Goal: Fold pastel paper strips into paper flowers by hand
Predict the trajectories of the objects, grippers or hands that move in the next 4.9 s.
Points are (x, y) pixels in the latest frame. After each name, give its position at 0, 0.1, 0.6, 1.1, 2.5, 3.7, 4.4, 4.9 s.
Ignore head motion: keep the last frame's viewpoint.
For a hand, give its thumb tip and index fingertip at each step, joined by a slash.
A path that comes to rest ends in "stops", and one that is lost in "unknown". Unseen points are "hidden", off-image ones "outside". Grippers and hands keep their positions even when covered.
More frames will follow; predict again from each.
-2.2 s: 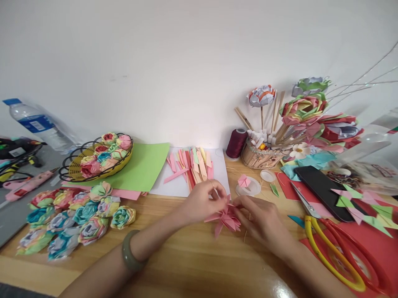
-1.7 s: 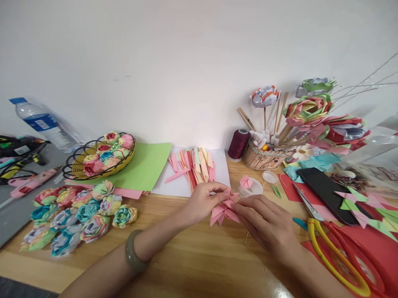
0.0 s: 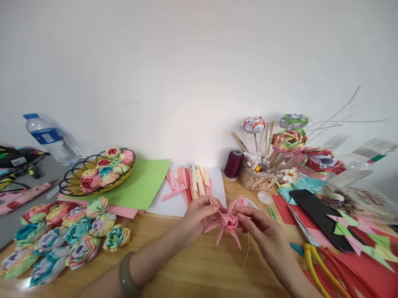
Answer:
pink paper flower with thread: (228, 223) (228, 223) (226, 233) (227, 228) (232, 222) (234, 233) stops
left hand: (222, 209)/(217, 208) (223, 212)/(217, 210) (233, 219)/(227, 217) (227, 210)/(224, 209) (224, 210)/(222, 204) (231, 228)/(237, 226) (229, 229)/(238, 228) (230, 229)/(237, 229)
right hand: (238, 215)/(232, 212) (241, 215)/(234, 211) (231, 219)/(225, 218) (234, 213)/(231, 218) (244, 215)/(239, 214) (244, 234)/(236, 225) (243, 233)/(235, 230) (242, 234)/(236, 234)

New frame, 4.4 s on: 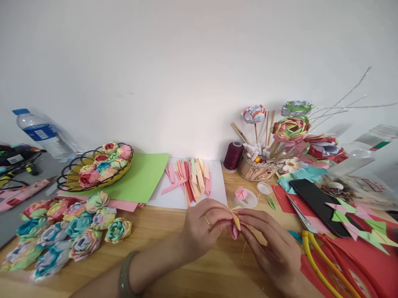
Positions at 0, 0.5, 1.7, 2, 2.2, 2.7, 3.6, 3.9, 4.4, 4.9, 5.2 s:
pink paper flower with thread: (234, 225) (234, 226) (234, 229) (234, 230) (234, 229) (234, 229) (234, 229) (234, 233) stops
left hand: (229, 220)/(238, 219) (230, 221)/(237, 220) (230, 222)/(236, 221) (228, 223)/(235, 222) (229, 223)/(235, 222) (228, 224)/(235, 226) (229, 226)/(235, 229) (228, 226)/(239, 225) (231, 222)/(231, 215) (233, 222)/(233, 225) (233, 221)/(232, 221)
right hand: (243, 224)/(235, 221) (242, 225)/(236, 225) (242, 227)/(238, 230) (240, 228)/(238, 228) (241, 228)/(239, 229) (241, 225)/(241, 230) (240, 227)/(238, 229) (241, 227)/(239, 231) (238, 225)/(245, 232) (237, 225)/(244, 230) (238, 225)/(244, 228)

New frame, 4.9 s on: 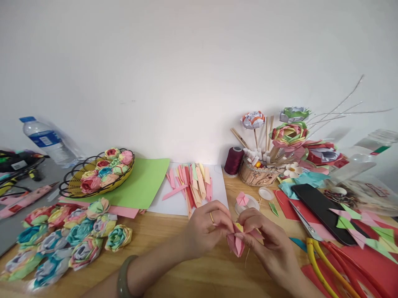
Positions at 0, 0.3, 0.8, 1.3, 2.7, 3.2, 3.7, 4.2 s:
pink paper flower with thread: (237, 240) (236, 240) (236, 239) (237, 244) (227, 248) (225, 240) stops
left hand: (234, 229)/(234, 232) (234, 228)/(233, 228) (232, 229)/(231, 229) (239, 235)/(228, 228) (233, 238)/(229, 230) (232, 234)/(226, 227) (230, 228)/(225, 227) (228, 231)/(224, 226)
right hand: (238, 231)/(245, 237) (239, 232)/(245, 235) (238, 231)/(243, 236) (235, 230)/(244, 237) (228, 234)/(233, 232) (226, 230)/(230, 229) (226, 233)/(230, 230) (224, 232)/(227, 229)

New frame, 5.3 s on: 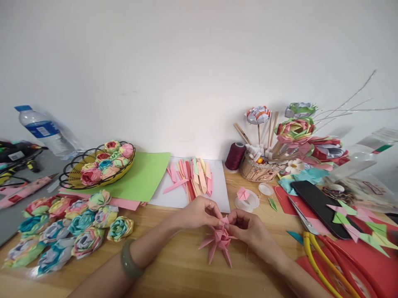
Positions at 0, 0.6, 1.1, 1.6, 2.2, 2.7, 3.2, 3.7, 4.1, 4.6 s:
pink paper flower with thread: (221, 237) (224, 232) (226, 229) (224, 209) (226, 214) (227, 213) (228, 214) (229, 216) (230, 213) (235, 222)
left hand: (227, 225)/(221, 223) (224, 222)/(222, 219) (224, 204)/(230, 201) (223, 203)/(224, 208) (222, 208)/(224, 213) (218, 206)/(220, 210) (219, 213)/(226, 216) (218, 213)/(225, 214) (224, 209)/(220, 208) (235, 214)/(228, 206)
right hand: (221, 224)/(227, 229) (227, 220)/(226, 225) (238, 222)/(231, 225) (235, 210)/(233, 219) (234, 209)/(237, 220) (236, 211)/(238, 221) (241, 219)/(240, 228) (242, 218)/(243, 229) (234, 218)/(234, 203) (241, 214)/(239, 207)

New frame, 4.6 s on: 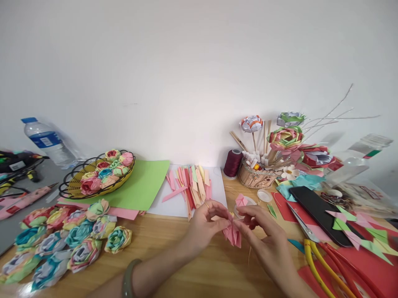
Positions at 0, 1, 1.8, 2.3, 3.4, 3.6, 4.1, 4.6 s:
pink paper flower with thread: (233, 230) (232, 239) (226, 240) (226, 241) (227, 233) (226, 220) (224, 220) (215, 209)
left hand: (233, 221)/(226, 214) (232, 230)/(226, 224) (229, 230)/(227, 224) (227, 230)/(225, 225) (230, 221)/(226, 220) (227, 212)/(222, 213) (222, 211)/(218, 215) (210, 199)/(207, 203)
right hand: (239, 222)/(236, 214) (234, 227)/(238, 233) (227, 229)/(231, 231) (227, 229)/(230, 230) (238, 228)/(233, 231) (237, 217)/(237, 224) (232, 219)/(239, 232) (245, 215)/(246, 228)

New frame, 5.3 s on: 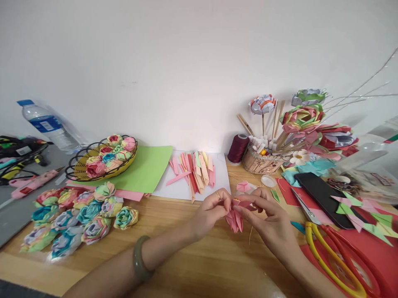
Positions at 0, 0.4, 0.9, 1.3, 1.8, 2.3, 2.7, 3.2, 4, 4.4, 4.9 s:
pink paper flower with thread: (235, 217) (237, 210) (239, 209) (240, 208) (241, 204) (238, 217) (239, 223) (233, 222) (228, 222) (229, 222) (232, 204)
left hand: (234, 209)/(226, 209) (231, 204)/(239, 198) (230, 206)/(242, 199) (232, 207)/(239, 203) (227, 209)/(243, 205) (230, 212)/(236, 209) (243, 213)/(232, 208) (238, 216)/(231, 206) (231, 213)/(226, 210) (222, 212)/(225, 208) (233, 197)/(227, 196)
right hand: (237, 205)/(233, 200) (245, 204)/(238, 195) (248, 204)/(244, 198) (250, 204)/(246, 198) (251, 202)/(251, 204) (243, 212)/(243, 216) (240, 206)/(241, 211) (234, 208)/(234, 211) (227, 212)/(232, 215) (234, 210)/(233, 215) (245, 204)/(243, 205)

